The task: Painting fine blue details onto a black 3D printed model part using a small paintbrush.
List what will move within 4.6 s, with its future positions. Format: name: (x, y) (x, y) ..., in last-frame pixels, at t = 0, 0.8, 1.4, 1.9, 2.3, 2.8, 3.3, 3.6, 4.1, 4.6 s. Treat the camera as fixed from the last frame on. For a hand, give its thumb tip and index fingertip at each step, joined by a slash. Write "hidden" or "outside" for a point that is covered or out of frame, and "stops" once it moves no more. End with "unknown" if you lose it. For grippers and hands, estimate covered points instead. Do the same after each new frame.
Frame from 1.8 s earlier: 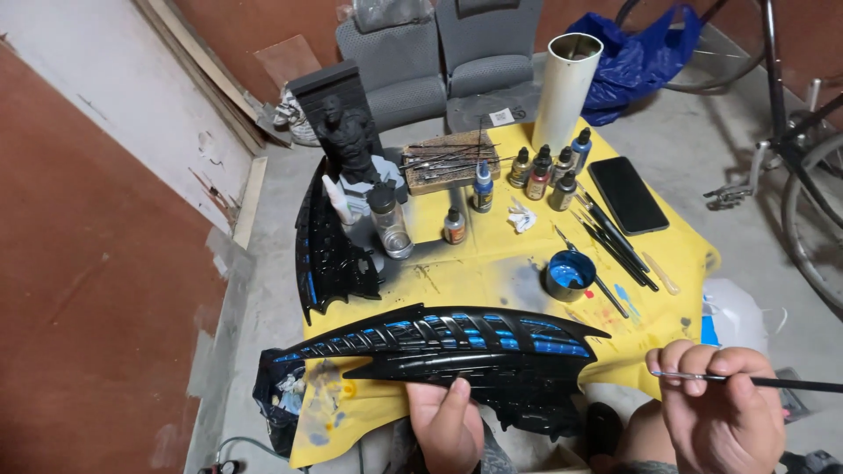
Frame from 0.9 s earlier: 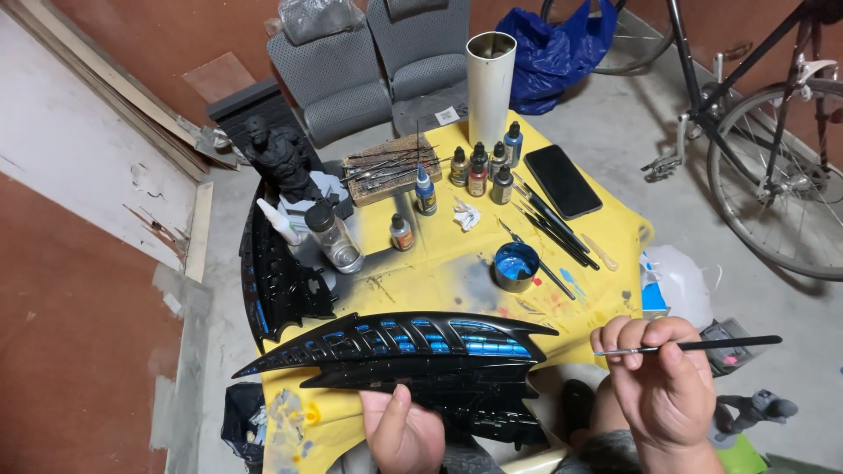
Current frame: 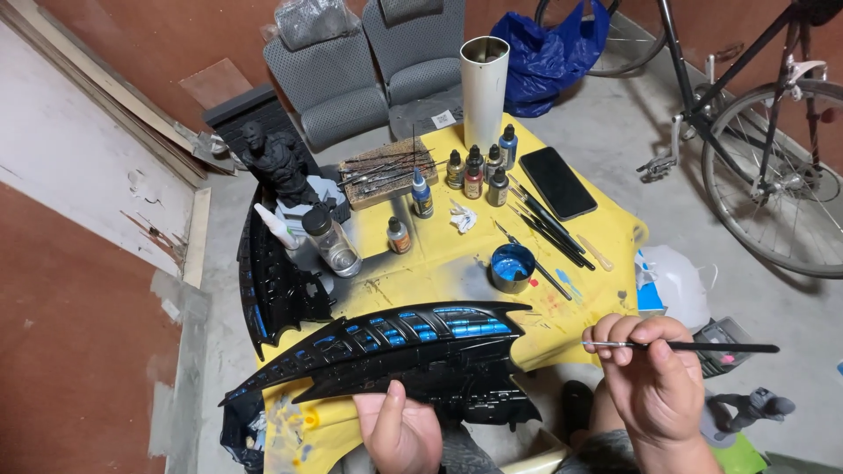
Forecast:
black wing-shaped model part with blue panels: (408, 358) (417, 346) (518, 350) (483, 343) (459, 331) (397, 344) outside outside outside outside
small black paintbrush: (681, 346) (584, 398) (665, 289) (589, 222) (543, 205) (543, 214) (494, 292) (477, 320) (447, 333) (448, 335)
left hand: (401, 385)/(355, 343) (408, 377)/(371, 341) (395, 380)/(475, 374) (415, 369)/(525, 367) (394, 350)/(501, 341) (342, 387)/(446, 330) outside outside outside outside
right hand: (657, 346)/(637, 341) (535, 374)/(558, 354) (604, 289)/(620, 269) (534, 239)/(546, 215) (490, 226)/(493, 208) (492, 213)/(483, 184) (522, 360)/(507, 336) (474, 372)/(467, 354) (426, 353)/(428, 343) (427, 354)/(427, 342)

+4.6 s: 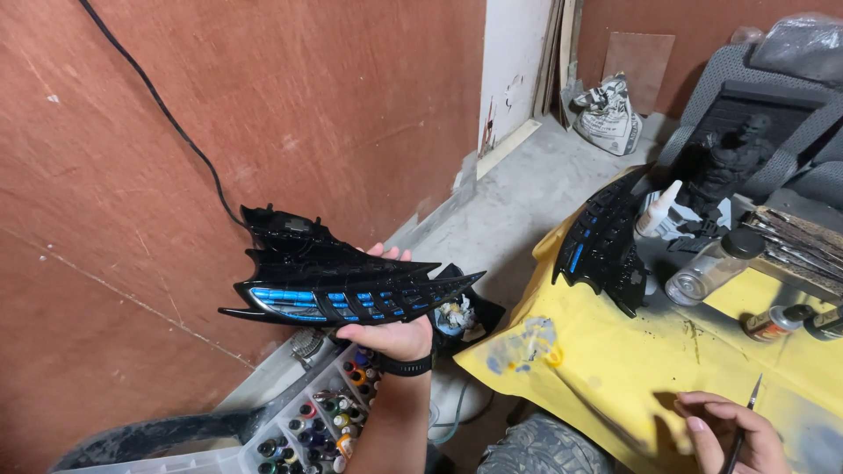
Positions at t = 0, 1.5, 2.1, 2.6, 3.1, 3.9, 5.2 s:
black wing-shaped model part with blue panels: (329, 279) (691, 347) (773, 417) outside (636, 366) (346, 432) (349, 439)
small black paintbrush: (742, 432) outside outside hidden hidden outside outside
left hand: (337, 336)/(360, 254) (651, 376)/(747, 365) (701, 413)/(811, 467) (705, 448)/outside (530, 365)/(539, 359) (329, 403)/(331, 401) (327, 406)/(339, 403)
right hand: (695, 418)/(706, 412) outside outside outside (733, 377)/(755, 368) outside outside

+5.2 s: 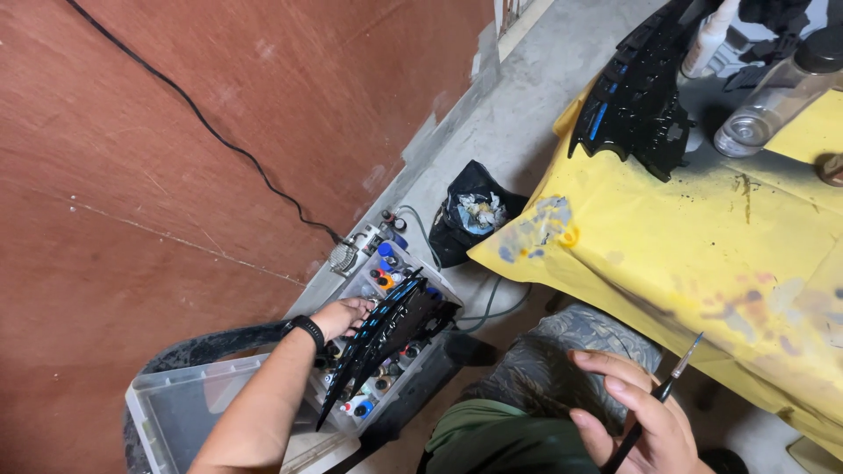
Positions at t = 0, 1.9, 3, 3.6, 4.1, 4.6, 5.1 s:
black wing-shaped model part with thin blue stripe: (639, 99) (591, 76) (727, 288) (734, 271) (761, 269) (752, 258) (741, 266)
small black paintbrush: (645, 411) (800, 408) hidden outside outside outside outside
left hand: (364, 310)/(376, 307) (587, 12)/(556, 24) (701, 298)/(713, 258) (743, 257)/(757, 232) (769, 255)/(783, 232) (757, 259)/(756, 227) (737, 268)/(754, 245)
right hand: (575, 415)/(610, 377) (713, 414)/(709, 376) outside outside outside outside outside

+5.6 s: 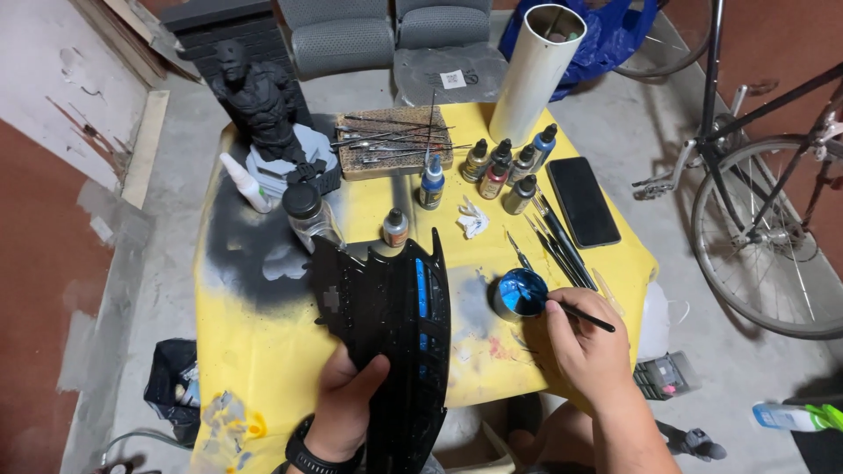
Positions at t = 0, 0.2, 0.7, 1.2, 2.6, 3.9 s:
black wing-shaped model part with thin blue stripe: (398, 336) (396, 337) (393, 339) (384, 375) (386, 350) (384, 349)
small black paintbrush: (570, 309) (571, 309) (605, 355) (515, 374) (477, 377) (474, 371)
left hand: (383, 355)/(385, 320) (384, 354)/(387, 322) (382, 355)/(385, 326) (383, 397)/(369, 364) (387, 375)/(370, 375) (388, 375)/(372, 360)
right hand: (555, 304)/(552, 301) (555, 305)/(551, 303) (578, 341)/(576, 327) (487, 360)/(493, 356) (447, 352)/(448, 340) (441, 343)/(444, 333)

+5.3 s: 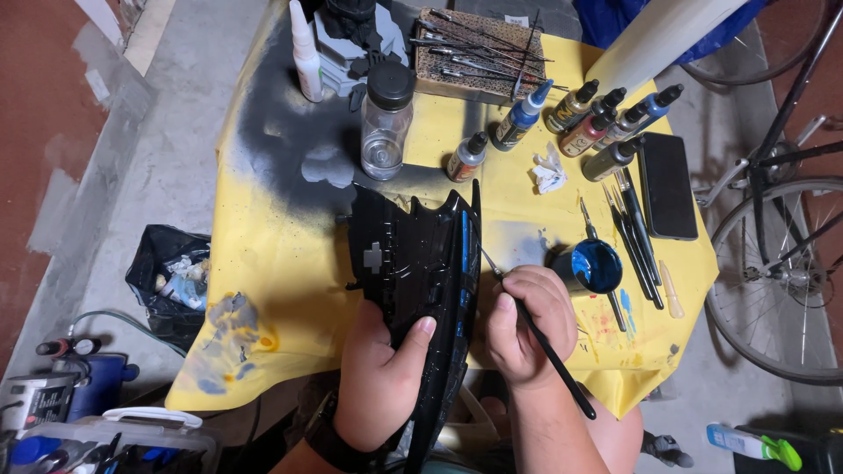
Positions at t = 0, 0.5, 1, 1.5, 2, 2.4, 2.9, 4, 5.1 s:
left hand: (425, 319)/(405, 300) (426, 319)/(405, 297) (426, 319)/(406, 288) stops

